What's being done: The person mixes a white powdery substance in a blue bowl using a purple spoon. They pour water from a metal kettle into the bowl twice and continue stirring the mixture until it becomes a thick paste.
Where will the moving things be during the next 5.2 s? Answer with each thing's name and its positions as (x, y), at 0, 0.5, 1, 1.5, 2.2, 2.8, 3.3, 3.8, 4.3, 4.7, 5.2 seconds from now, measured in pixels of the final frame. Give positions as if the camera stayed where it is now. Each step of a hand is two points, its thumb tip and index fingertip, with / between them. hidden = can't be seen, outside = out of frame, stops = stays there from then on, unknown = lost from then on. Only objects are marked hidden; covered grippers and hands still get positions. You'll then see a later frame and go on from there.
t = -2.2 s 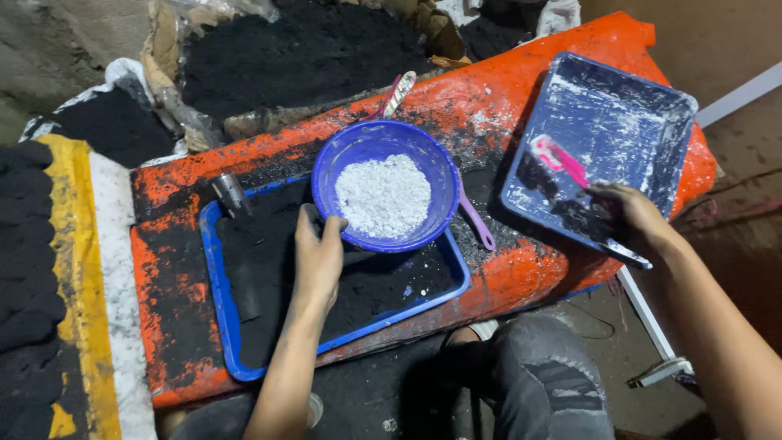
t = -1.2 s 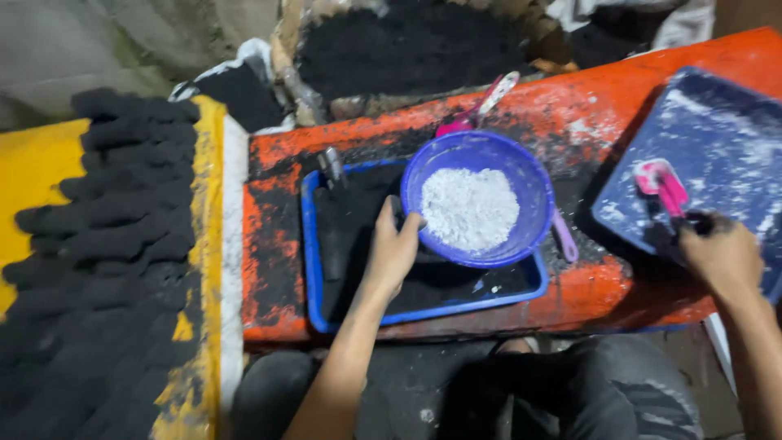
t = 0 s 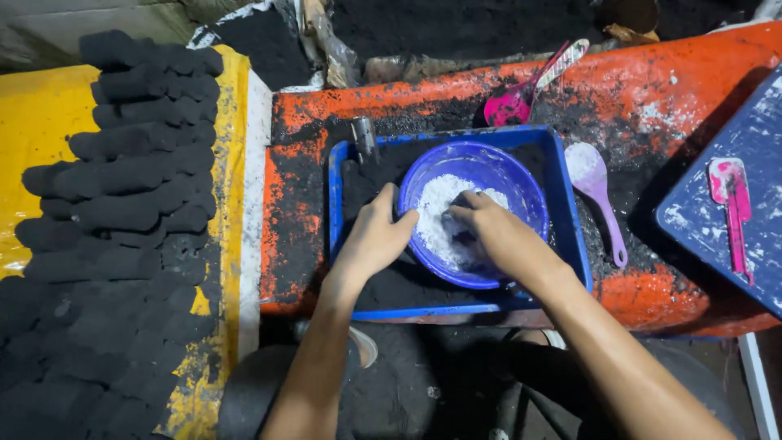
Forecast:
right hand: (462, 246)/(448, 219) (496, 245)/(476, 217) (467, 219)/(465, 214) (440, 243)/(428, 226) (497, 262)/(479, 222) (500, 216)/(486, 191) (497, 228)/(482, 191) (481, 223)/(467, 216) (459, 238)/(451, 204) (484, 213)/(464, 193) (464, 274)/(435, 256)

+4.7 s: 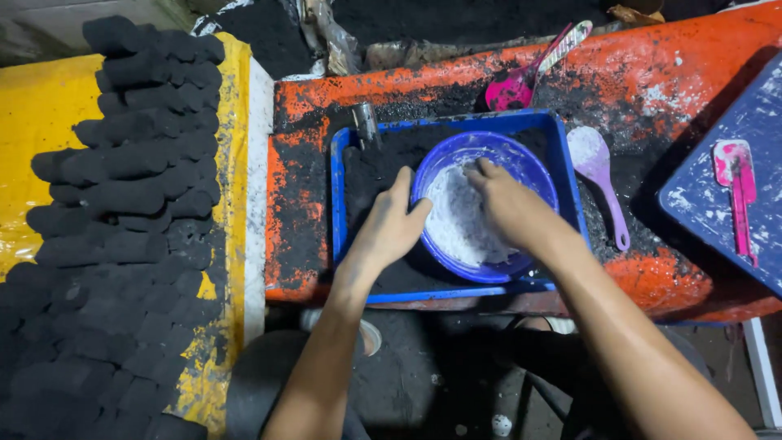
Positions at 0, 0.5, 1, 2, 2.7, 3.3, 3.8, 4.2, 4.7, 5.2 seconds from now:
left hand: (427, 202)/(410, 173) (425, 205)/(403, 183) (437, 208)/(416, 181) (430, 208)/(412, 189) (438, 207)/(425, 188) (435, 206)/(426, 192) (441, 204)/(432, 190) (435, 203)/(427, 192) (436, 201)/(429, 195) (438, 203)/(421, 181)
right hand: (486, 197)/(466, 178) (467, 258)/(438, 241) (485, 212)/(469, 197) (464, 258)/(459, 266) (497, 213)/(483, 209) (511, 263)/(510, 256) (516, 220)/(509, 195) (495, 220)/(468, 201) (499, 261)/(472, 240) (478, 211)/(456, 199)

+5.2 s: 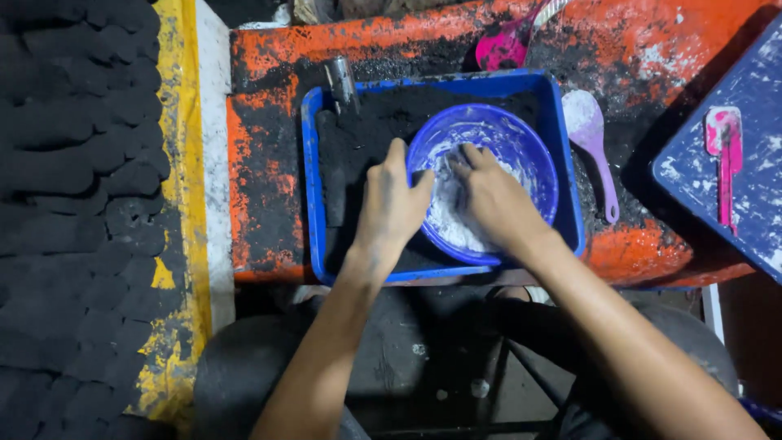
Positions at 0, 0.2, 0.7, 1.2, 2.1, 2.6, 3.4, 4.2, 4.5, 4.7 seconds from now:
right hand: (468, 183)/(443, 170) (466, 196)/(440, 189) (488, 226)/(472, 213) (451, 241)/(437, 213) (492, 162)/(495, 159) (510, 165)/(500, 148) (457, 236)/(437, 202) (494, 185)/(487, 168) (466, 226)/(453, 177) (488, 181)/(469, 155)

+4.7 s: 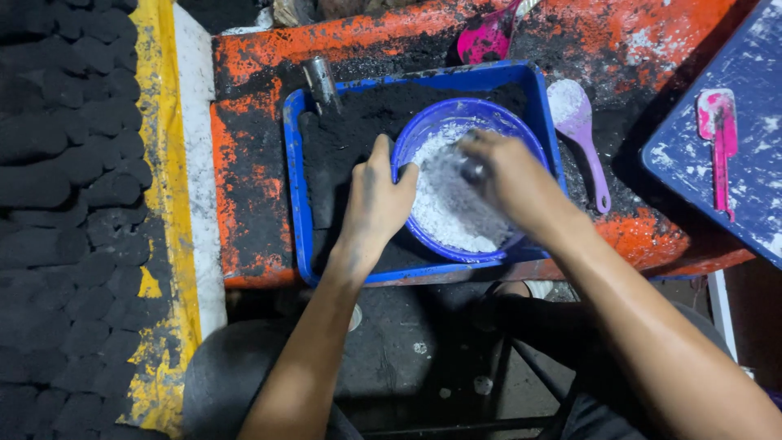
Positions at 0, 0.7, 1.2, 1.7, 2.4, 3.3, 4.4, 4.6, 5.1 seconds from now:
round blue plastic bowl: (469, 180) (473, 181) (473, 182) (471, 175) (681, 345) outside outside outside outside
left hand: (409, 171)/(396, 149) (413, 173)/(403, 152) (410, 170)/(399, 153) (413, 164)/(403, 148) (586, 356)/(588, 341) outside outside/(771, 411) outside outside
right hand: (472, 176)/(451, 150) (487, 157)/(474, 119) (475, 171)/(454, 143) (475, 173)/(452, 132) (743, 410)/(757, 390) outside outside outside outside

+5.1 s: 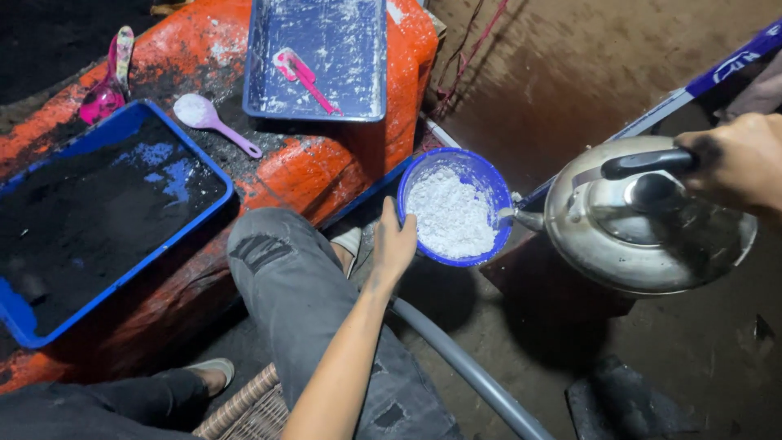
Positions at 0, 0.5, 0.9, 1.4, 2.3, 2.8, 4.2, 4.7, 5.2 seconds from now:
round blue plastic bowl: (455, 207) (458, 206) (459, 208) (457, 208) (456, 208) (456, 210) (453, 212) (449, 191) (440, 174)
metal kettle with black handle: (648, 218) (653, 218) (651, 216) (649, 217) (640, 221) (638, 226) (628, 232) (636, 237) (655, 226)
left hand: (409, 214)/(388, 196) (413, 213)/(391, 196) (414, 214)/(411, 213) (411, 213)/(407, 204) (411, 213)/(395, 197) (411, 214)/(390, 198) (410, 215)/(389, 199) (397, 209)/(376, 197) (391, 207)/(389, 196)
right hand: (687, 180)/(693, 167) (688, 182)/(693, 167) (679, 181)/(682, 162) (675, 189)/(680, 164) (668, 193)/(673, 174) (669, 199)/(673, 182) (661, 206)/(673, 195) (718, 195)/(725, 199) (736, 198)/(748, 202)

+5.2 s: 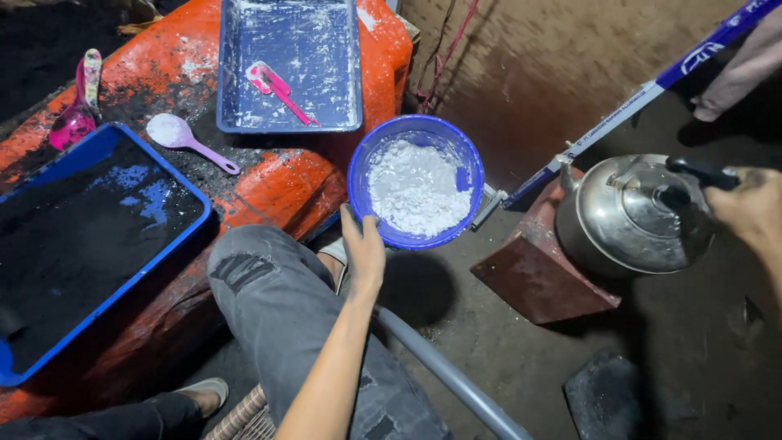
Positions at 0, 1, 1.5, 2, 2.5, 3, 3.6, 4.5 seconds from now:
round blue plastic bowl: (415, 182) (235, 128) (50, 216) outside outside outside outside (23, 245)
purple plastic spoon: (188, 141) (188, 141) (188, 141) (188, 141) (188, 141) (131, 145) (17, 143) (57, 231)
left hand: (369, 219)/(366, 207) (167, 208)/(136, 183) outside outside outside outside outside outside

